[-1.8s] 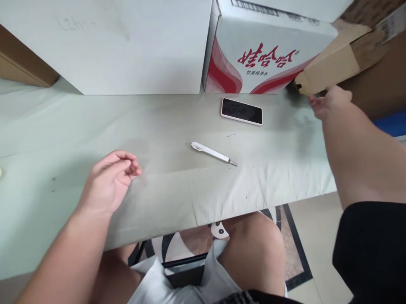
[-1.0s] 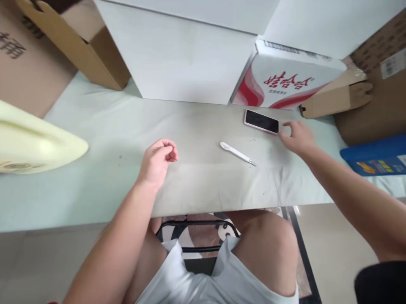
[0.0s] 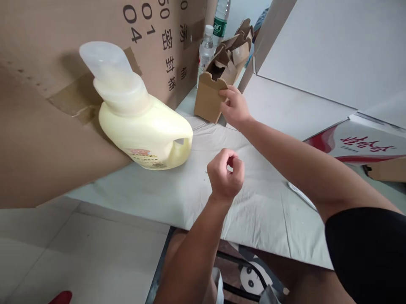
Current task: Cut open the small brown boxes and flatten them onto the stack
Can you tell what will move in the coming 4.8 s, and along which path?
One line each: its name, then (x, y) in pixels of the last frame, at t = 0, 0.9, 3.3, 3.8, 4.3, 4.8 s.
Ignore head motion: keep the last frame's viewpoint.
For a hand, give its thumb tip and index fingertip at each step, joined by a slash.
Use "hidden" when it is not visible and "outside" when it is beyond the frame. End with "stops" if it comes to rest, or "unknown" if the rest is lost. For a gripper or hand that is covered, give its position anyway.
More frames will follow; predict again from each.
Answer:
small brown cardboard box: (214, 91) (289, 180) (308, 183) (307, 194) stops
left hand: (237, 162)/(237, 166) (251, 150)/(251, 152) (268, 193)/(262, 206) (244, 157)/(242, 152) (241, 166)/(238, 149) (242, 173)/(243, 148)
right hand: (221, 107)/(215, 98) (337, 220)/(327, 206) (365, 216)/(338, 190) (332, 215)/(308, 201) stops

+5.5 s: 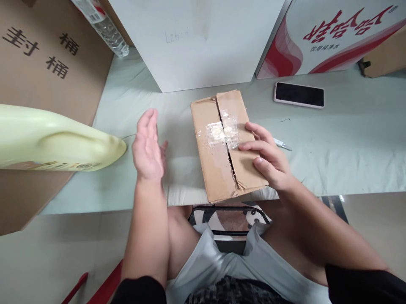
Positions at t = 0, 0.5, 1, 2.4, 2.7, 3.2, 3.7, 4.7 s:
white utility knife: (280, 144) (280, 144) (280, 144) (280, 144) (272, 134) (264, 124) (350, 96) (270, 152)
left hand: (124, 124)/(149, 109) (174, 150)/(140, 109) (169, 143)/(140, 110) (206, 165)/(218, 144) (209, 165)/(221, 146) (209, 164)/(221, 145) (212, 164)/(224, 144) (213, 165)/(223, 145)
right hand: (252, 161)/(236, 152) (251, 160)/(236, 151) (252, 160)/(236, 151) (252, 160)/(236, 154) (262, 144)/(250, 136) (266, 132)/(264, 130) (315, 113)/(311, 80) (242, 148)/(240, 143)

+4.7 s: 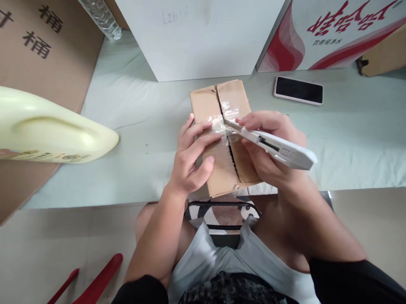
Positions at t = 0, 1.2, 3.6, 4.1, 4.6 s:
white utility knife: (273, 144) (297, 146) (367, 135) (329, 103) (312, 89)
small brown cardboard box: (225, 138) (226, 138) (234, 140) (229, 144) (213, 143)
left hand: (212, 157)/(222, 137) (212, 158)/(223, 136) (208, 163)/(221, 143) (205, 166)/(223, 146) (197, 164)/(216, 140)
right hand: (244, 140)/(242, 133) (253, 142)/(254, 134) (325, 146)/(387, 112) unknown

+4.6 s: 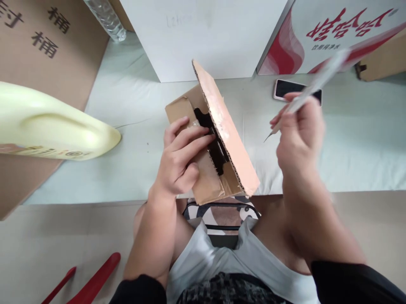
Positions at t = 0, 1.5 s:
white utility knife: (309, 91) (254, 129)
right hand: (287, 111)/(278, 101) (239, 136)/(231, 143)

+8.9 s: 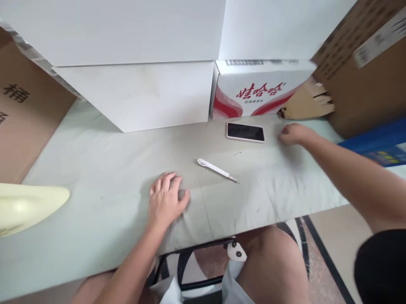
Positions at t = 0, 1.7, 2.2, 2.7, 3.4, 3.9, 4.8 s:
small brown cardboard box: hidden (53, 87) (14, 152) (138, 221) (167, 188) (159, 194) (146, 154)
left hand: (183, 188)/(181, 178) (88, 202)/(91, 191) (4, 226)/outside (91, 182)/(97, 162) (90, 210)/(105, 186) (120, 204)/(111, 180) unknown
right hand: (277, 135)/(277, 136) (29, 76)/(35, 63) (60, 169)/(71, 174) outside/(210, 289) (206, 203)/(195, 184) (204, 194)/(198, 181) (213, 206)/(204, 163)

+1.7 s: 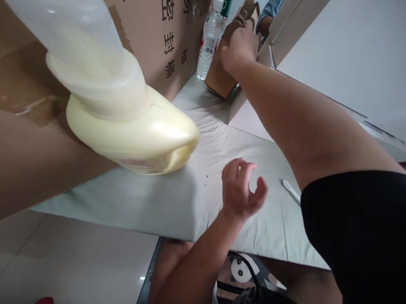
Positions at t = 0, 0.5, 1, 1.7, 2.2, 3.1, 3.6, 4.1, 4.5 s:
small brown cardboard box: (227, 64) (255, 119) (354, 224) (333, 201) (327, 202) (340, 168) (364, 195) (330, 201) (326, 199)
left hand: (258, 178)/(257, 170) (256, 177)/(254, 171) (326, 176)/(302, 156) (322, 197)/(300, 177) (326, 200)/(294, 173) unknown
right hand: (227, 51)/(233, 42) (266, 146)/(255, 150) outside (346, 226)/(347, 207) (354, 219)/(341, 204) (377, 234)/(359, 193) (380, 235)/(356, 213) (347, 230)/(342, 220) (359, 229)/(339, 217)

